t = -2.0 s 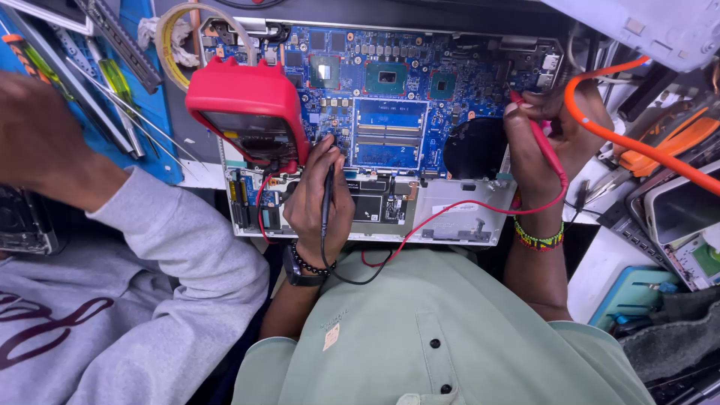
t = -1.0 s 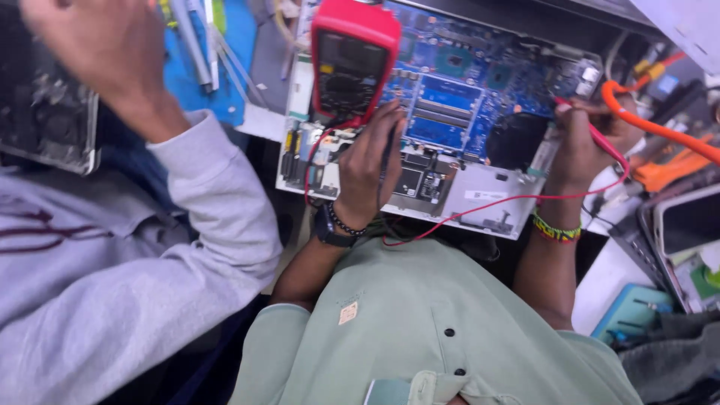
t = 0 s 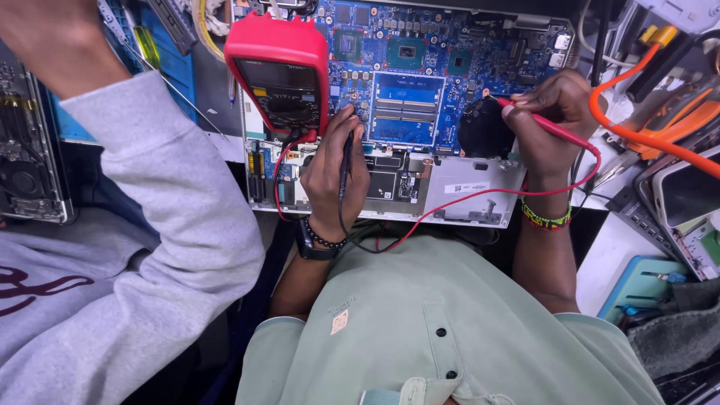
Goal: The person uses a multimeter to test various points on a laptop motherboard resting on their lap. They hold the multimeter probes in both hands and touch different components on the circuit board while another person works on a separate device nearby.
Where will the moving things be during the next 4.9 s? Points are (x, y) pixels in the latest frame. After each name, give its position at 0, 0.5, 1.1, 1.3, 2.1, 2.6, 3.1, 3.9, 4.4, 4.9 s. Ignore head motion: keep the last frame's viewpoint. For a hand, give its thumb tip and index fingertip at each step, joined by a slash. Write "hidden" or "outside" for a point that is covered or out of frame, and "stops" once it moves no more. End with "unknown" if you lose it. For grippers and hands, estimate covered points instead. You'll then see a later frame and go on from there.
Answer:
red test probe: (548, 125) (530, 131) (534, 120) (512, 212) (499, 230) (493, 209) (497, 201) stops
black test probe: (344, 164) (347, 163) (336, 197) (409, 232) hidden hidden hidden hidden hidden hidden
left hand: (359, 131)/(356, 118) (361, 130)/(354, 118) (354, 203)/(354, 181) (410, 232)/(406, 207) (289, 108)/(280, 98) (287, 111)/(279, 106) stops
right hand: (512, 101)/(537, 116) (508, 104)/(523, 121) (503, 96)/(523, 97) (489, 192)/(474, 194) (491, 195)/(483, 174) (475, 177)/(475, 155) (474, 174)/(475, 154) (471, 172)/(484, 149) stops

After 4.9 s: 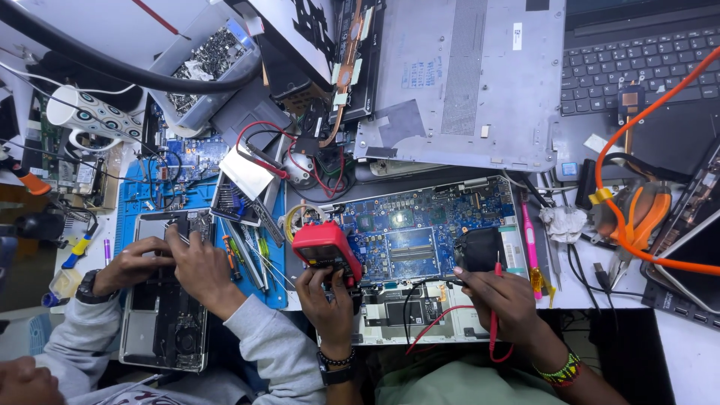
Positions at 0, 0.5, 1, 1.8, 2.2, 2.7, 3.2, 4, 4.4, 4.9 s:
red test probe: (495, 309) (498, 311) (498, 312) (497, 315) (495, 319) (481, 334) (473, 349) (503, 233) (514, 229) (524, 229)
black test probe: hidden hidden hidden hidden hidden hidden (424, 300) (366, 307) (385, 300) (386, 292)
left hand: (337, 273)/(327, 268) (333, 270)/(327, 266) (335, 264)/(330, 263) (327, 266)/(329, 257) (326, 270)/(330, 259) (377, 292)/(378, 289) (427, 330)/(438, 312) (374, 290)/(371, 283) (393, 275)/(385, 267) (391, 267)/(384, 260)
right hand: (466, 289)/(459, 270) (468, 288)/(462, 272) (471, 288)/(460, 274) (470, 285)/(460, 270) (469, 285)/(459, 271) (456, 329)/(457, 313) (445, 357)/(431, 345) (473, 232)/(493, 217) (481, 231)/(497, 225) (496, 224)/(511, 218)

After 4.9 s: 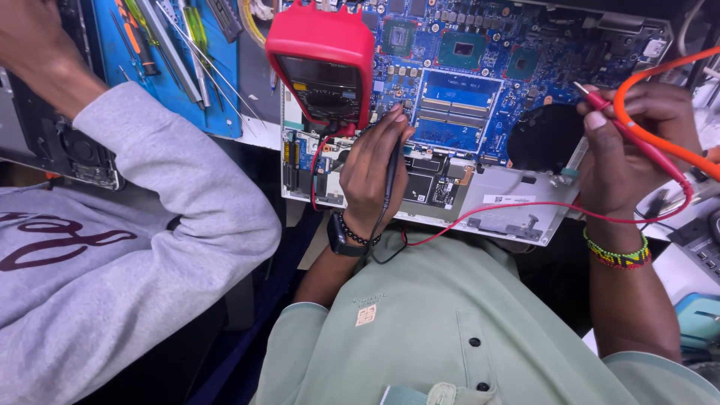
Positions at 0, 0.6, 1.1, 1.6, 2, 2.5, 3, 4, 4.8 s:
red test probe: (636, 137) (627, 135) (622, 138) (611, 152) (597, 156) (596, 156) (587, 155) (598, 153) (566, 170)
black test probe: (393, 169) (392, 173) (389, 171) (392, 169) (391, 169) (395, 178) (399, 173) (398, 169) (409, 193)
left hand: (410, 132)/(405, 121) (409, 132)/(402, 118) (408, 130)/(403, 118) (404, 131)/(403, 120) (404, 129)/(403, 120) (404, 134)/(401, 123) (404, 137)/(399, 120) (404, 135)/(395, 120) (414, 163)/(404, 151)
right hand: (596, 113)/(625, 111) (591, 107)/(623, 119) (589, 107)/(620, 125) (576, 120)/(591, 134) (572, 122)/(582, 138) (566, 124)/(585, 139) (570, 126)/(587, 143) (573, 118)/(591, 135) (559, 140)/(575, 140)

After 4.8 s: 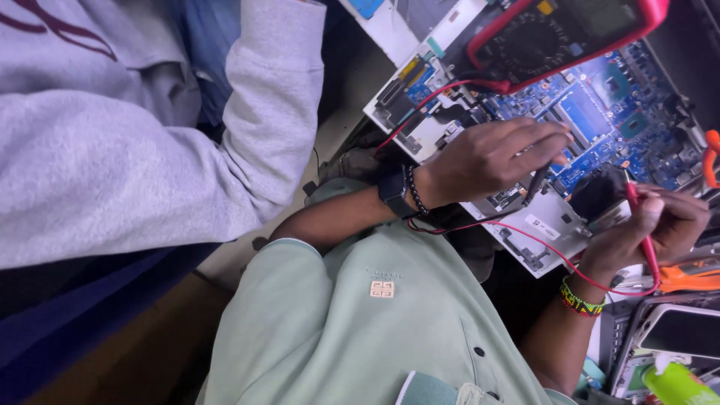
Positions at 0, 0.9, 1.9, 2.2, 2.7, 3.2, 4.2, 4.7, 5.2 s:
red multimeter: (565, 34) (565, 34) (565, 34) (565, 34) (565, 34) (565, 34) (565, 34) (578, 24) (570, 14)
red test probe: (641, 225) (605, 214) (672, 62) (652, 57) (628, 71) (639, 75) (667, 65) (647, 85) (603, 79)
black test probe: (538, 180) (531, 179) (522, 175) (491, 163) (460, 153) (381, 199) outside outside outside
left hand: (566, 156)/(570, 140) (526, 159)/(541, 154) (556, 162)/(566, 145) (531, 162)/(531, 147) (500, 154)/(489, 140) (431, 182)/(433, 134) (481, 8)/outside (498, 10)/(504, 25) (518, 36)/(490, 7)
right hand: (663, 199)/(655, 206) (620, 184)/(616, 181) (619, 54)/(648, 49) (629, 57)/(650, 51) (600, 71)/(623, 61) (587, 78)/(611, 70) (635, 66)/(627, 64) (620, 81)/(601, 80) (586, 86)/(588, 63)

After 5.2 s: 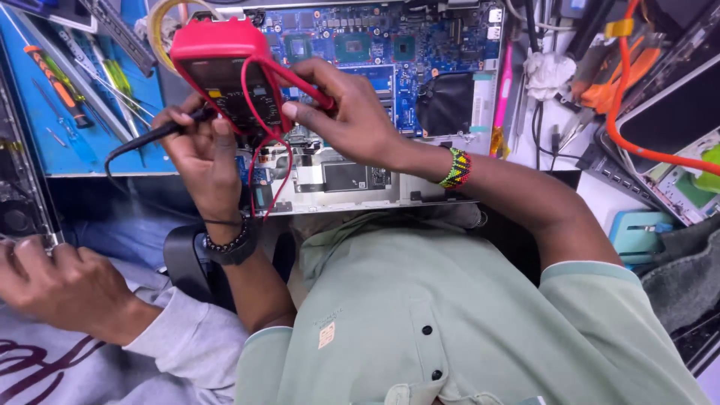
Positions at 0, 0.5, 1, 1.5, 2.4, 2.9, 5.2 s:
red multimeter: (231, 81) (245, 111) (278, 187) (278, 183) (279, 187) (271, 186) (271, 188)
red test probe: (299, 83) (290, 82) (318, 154) (309, 149) (311, 144) (299, 142) (444, 102)
black test probe: (158, 134) (162, 142) (201, 229) (205, 208) (203, 216) (206, 225) (127, 89)
left hand: (219, 123)/(190, 125) (206, 126)/(203, 129) (247, 221)/(231, 229) (258, 207)/(237, 211) (240, 212)/(242, 215) (253, 217)/(243, 221) (7, 179)/(25, 164)
right hand: (284, 106)/(285, 82) (273, 111)/(268, 101) (315, 185)/(321, 185) (307, 177)/(319, 181) (316, 175)/(295, 164) (304, 175)/(278, 164) (430, 88)/(402, 73)

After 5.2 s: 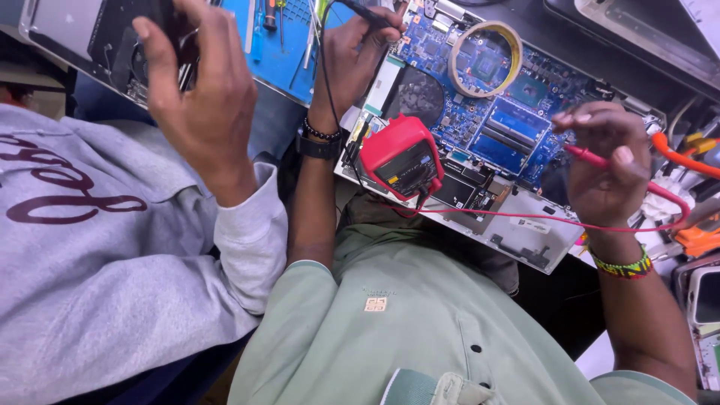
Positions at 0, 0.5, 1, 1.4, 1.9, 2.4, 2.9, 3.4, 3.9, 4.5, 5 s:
red test probe: (613, 169) (598, 148) (622, 141) (582, 71) (580, 90) (573, 83) (567, 85) stops
black test probe: (364, 11) (376, 10) (383, 19) (377, 19) (378, 21) (375, 20) (375, 22) stops
left hand: (223, 25)/(246, 22) (407, 23)/(408, 23) (415, 28)/(411, 30) (412, 28)/(409, 27) (411, 28)/(410, 26) (409, 28)/(408, 25) (410, 29)/(408, 28) (410, 31)/(408, 29) stops
right hand: (614, 151)/(584, 127) (567, 127)/(576, 127) (578, 132)/(602, 124) (541, 49)/(556, 53) (540, 57)/(553, 69) (540, 54)/(552, 64) (536, 55)/(547, 67) (535, 57)/(547, 70) stops

